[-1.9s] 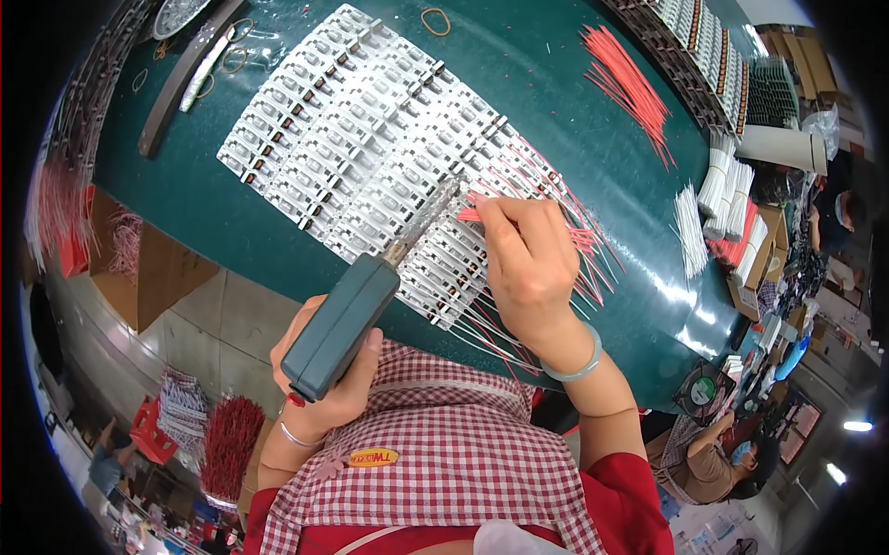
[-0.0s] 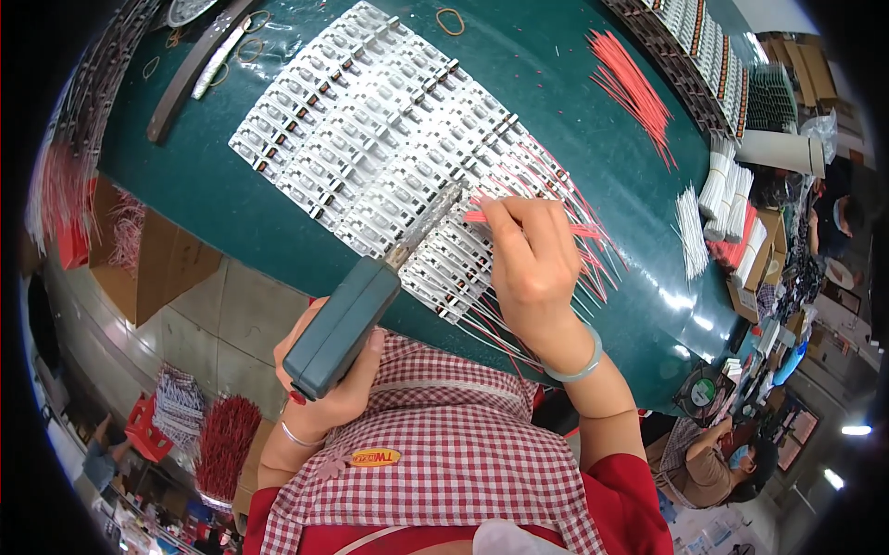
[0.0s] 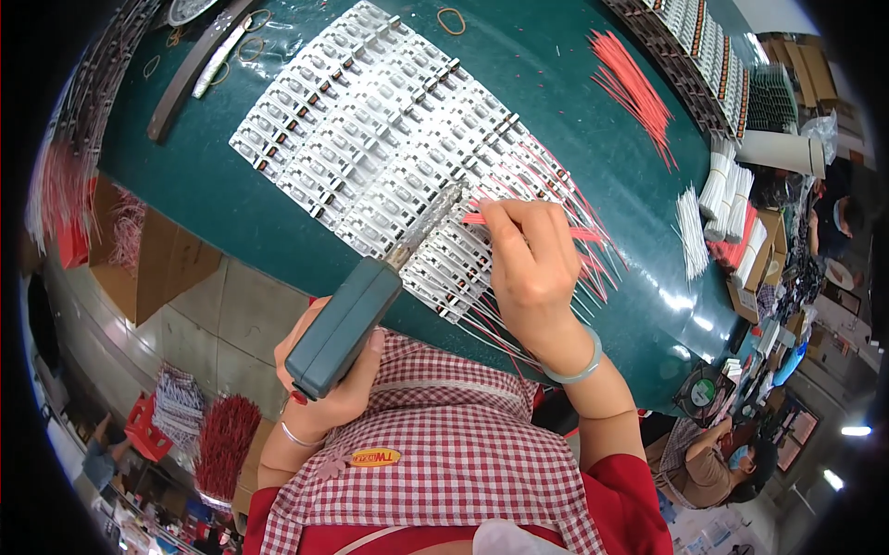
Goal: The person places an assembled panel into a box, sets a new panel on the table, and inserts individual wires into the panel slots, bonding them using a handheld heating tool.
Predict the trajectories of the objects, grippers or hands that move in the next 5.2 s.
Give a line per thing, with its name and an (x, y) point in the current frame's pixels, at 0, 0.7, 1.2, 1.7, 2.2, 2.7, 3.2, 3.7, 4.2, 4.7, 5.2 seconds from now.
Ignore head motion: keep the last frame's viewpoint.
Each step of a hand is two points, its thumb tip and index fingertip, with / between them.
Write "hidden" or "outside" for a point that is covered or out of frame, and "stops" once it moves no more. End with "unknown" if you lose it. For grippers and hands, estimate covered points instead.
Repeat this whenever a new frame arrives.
dark green soldering gun: (350, 321) (356, 323) (344, 330) (359, 328) (338, 341) (347, 343) (348, 346) (335, 352) (342, 346) (337, 348) (320, 354)
small bunch of red wires: (478, 218) (471, 217) (465, 229) (462, 229) (461, 229) (454, 242) (452, 241) (445, 254) (441, 252) (439, 250) (447, 263)
left hand: (370, 339)/(361, 315) (371, 339)/(367, 322) (365, 345)/(356, 323) (371, 342)/(366, 328) (361, 357)/(350, 331) (361, 357)/(357, 340) (363, 359)/(355, 343) (356, 365)/(345, 343) (356, 365)/(347, 344) (353, 365)/(345, 349) (346, 371)/(330, 344)
right hand: (497, 238)/(492, 199) (493, 240)/(487, 201) (486, 249)/(482, 213) (482, 249)/(477, 212) (482, 247)/(477, 213) (476, 260)/(470, 225) (475, 259)/(468, 223) (470, 262)/(460, 238) (464, 254)/(451, 237) (465, 258)/(452, 234) (469, 272)/(456, 231)

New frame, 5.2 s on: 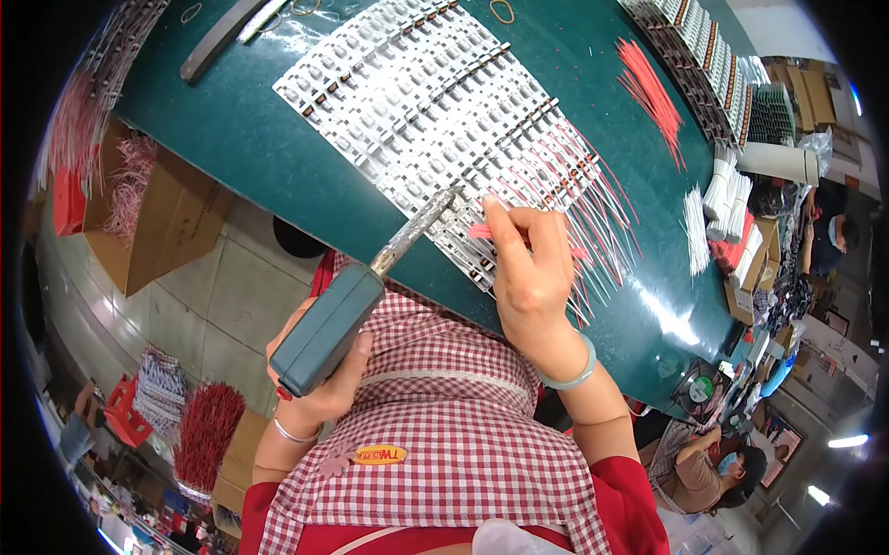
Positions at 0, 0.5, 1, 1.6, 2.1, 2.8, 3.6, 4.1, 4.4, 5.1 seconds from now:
dark green soldering gun: (335, 323) (345, 327) (359, 324) (340, 335) (349, 335) (333, 346) (344, 347) (266, 365) (231, 201) (372, 179)
white slotted panel: (442, 123) (442, 123) (442, 123) (442, 123) (442, 123) (442, 123) (442, 123) (442, 123) (443, 119) (478, 165)
small bunch of red wires: (481, 232) (473, 231) (472, 231) (469, 231) (464, 234) (461, 238) (456, 255) (456, 259) (462, 264) (592, 259)
left hand: (362, 343)/(347, 312) (364, 345)/(354, 322) (371, 339)/(365, 325) (359, 352)/(352, 331) (363, 347)/(357, 332) (354, 359)/(344, 338) (356, 355)/(350, 341) (311, 366)/(287, 338) (288, 238)/(260, 174) (418, 225)/(390, 161)
right hand: (499, 244)/(494, 199) (490, 245)/(480, 214) (491, 245)/(482, 215) (489, 247)/(481, 215) (482, 254)/(474, 220) (478, 254)/(471, 220) (469, 264)/(462, 229) (470, 261)/(465, 226) (474, 253)/(463, 229) (590, 258)/(590, 224)

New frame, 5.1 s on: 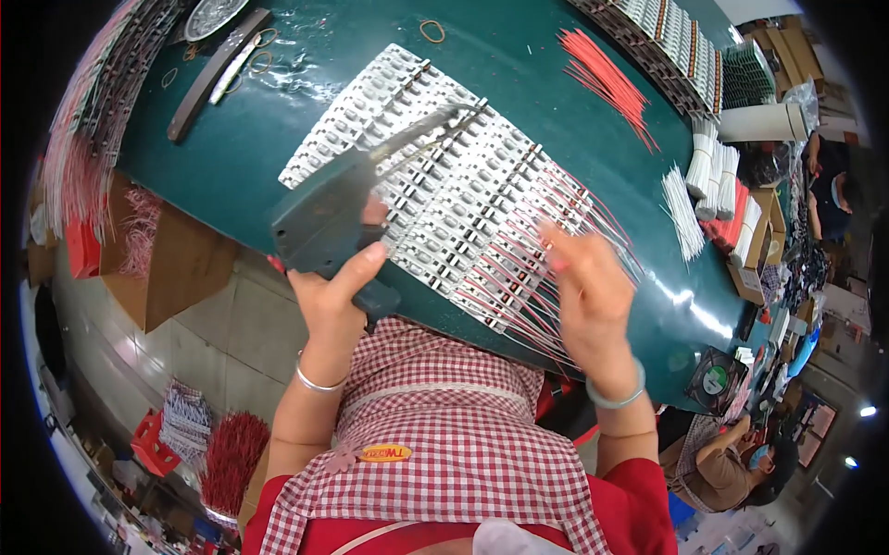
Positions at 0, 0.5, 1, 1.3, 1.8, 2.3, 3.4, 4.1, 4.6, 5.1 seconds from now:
dark green soldering gun: (333, 211) (286, 234) (280, 227) (279, 228) (357, 217) (404, 200) (43, 329) (381, 222) (379, 224) (392, 220)
small bunch of red wires: (556, 261) (561, 101) (556, 111) (545, 118) (511, 134) (506, 135) (507, 134) (498, 144) stops
left hand: (377, 247)/(350, 192) (335, 267)/(306, 212) (324, 259)/(305, 213) (326, 262)/(307, 214) (394, 256)/(375, 219) (421, 230)/(415, 208) unknown
right hand: (556, 260)/(546, 225) (568, 110)/(568, 101) (575, 115)/(571, 115) (563, 135)/(558, 129) (529, 159)/(521, 131) (523, 164)/(519, 130) (523, 161)/(519, 130) (515, 172)/(510, 140) stops

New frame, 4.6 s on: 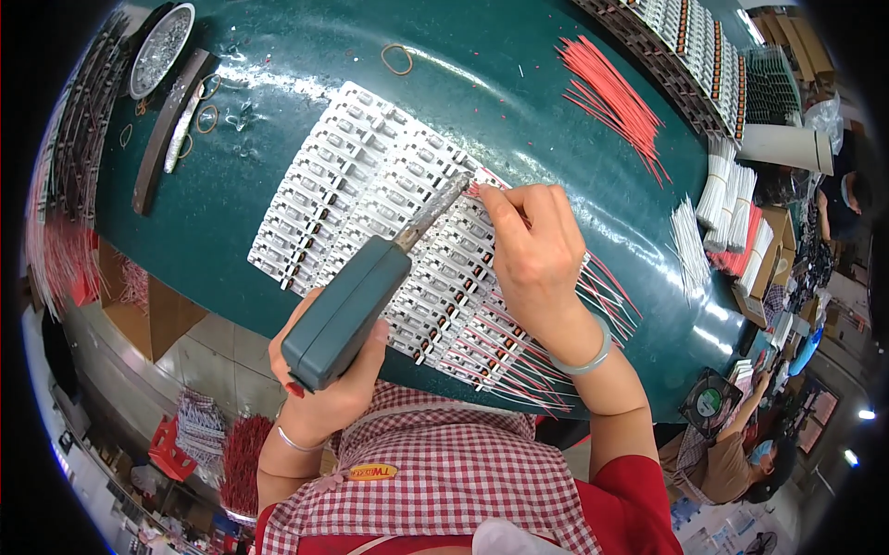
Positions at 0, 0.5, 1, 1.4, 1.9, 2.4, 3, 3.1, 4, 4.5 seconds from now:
dark green soldering gun: (351, 305) (364, 301) (320, 318) (349, 322) (359, 319) (338, 334) (354, 331) (356, 331) (357, 331) (333, 343)
small bunch of red wires: (476, 191) (477, 191) (477, 189) (473, 198) (467, 201) (467, 201) (460, 214) stops
left hand: (381, 328)/(371, 305) (384, 323)/(377, 304) (364, 341)/(339, 307) (377, 335)/(366, 318) (381, 339)/(370, 320) (373, 350)/(353, 326) (372, 350)/(364, 332) (373, 353)/(365, 335) (374, 348)/(367, 335) (368, 356)/(351, 335)
right hand: (495, 218)/(491, 190) (496, 219)/(491, 189) (494, 216)/(492, 189) (493, 227)/(487, 199) (488, 229)/(483, 199) (488, 229)/(482, 199) (490, 233)/(471, 210) (484, 242)/(477, 213) (482, 236)/(476, 213) (480, 235)/(477, 212)

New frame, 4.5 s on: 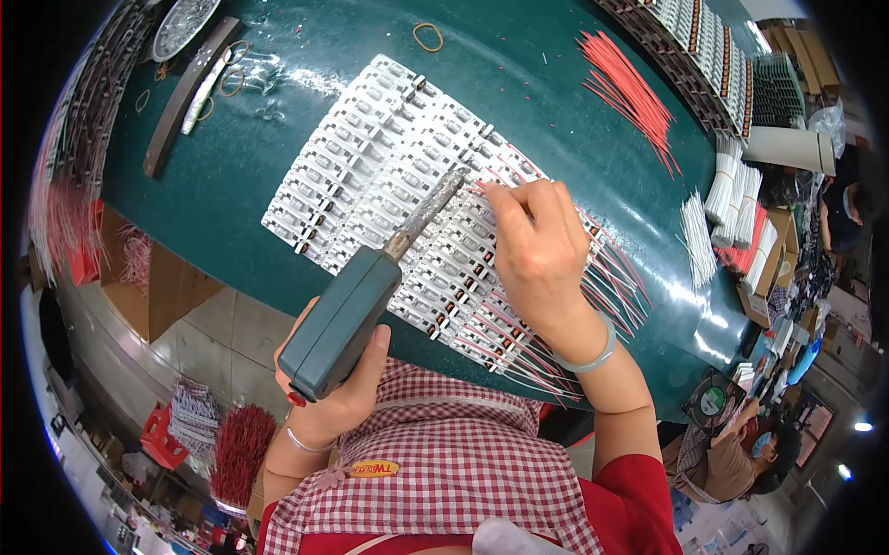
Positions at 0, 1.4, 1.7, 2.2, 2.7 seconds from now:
dark green soldering gun: (344, 315) (331, 330) (344, 333) (355, 330) (288, 323)
small bunch of red wires: (482, 189) (479, 199) (474, 211) (473, 210) (481, 206)
left hand: (380, 330)/(365, 306) (373, 351)/(350, 314) (374, 346)/(360, 325) (374, 348)/(367, 333) (343, 344)/(305, 307)
right hand: (500, 212)/(499, 188) (496, 226)/(489, 198) (495, 240)/(484, 211) (494, 238)/(486, 210) (513, 223)/(507, 197)

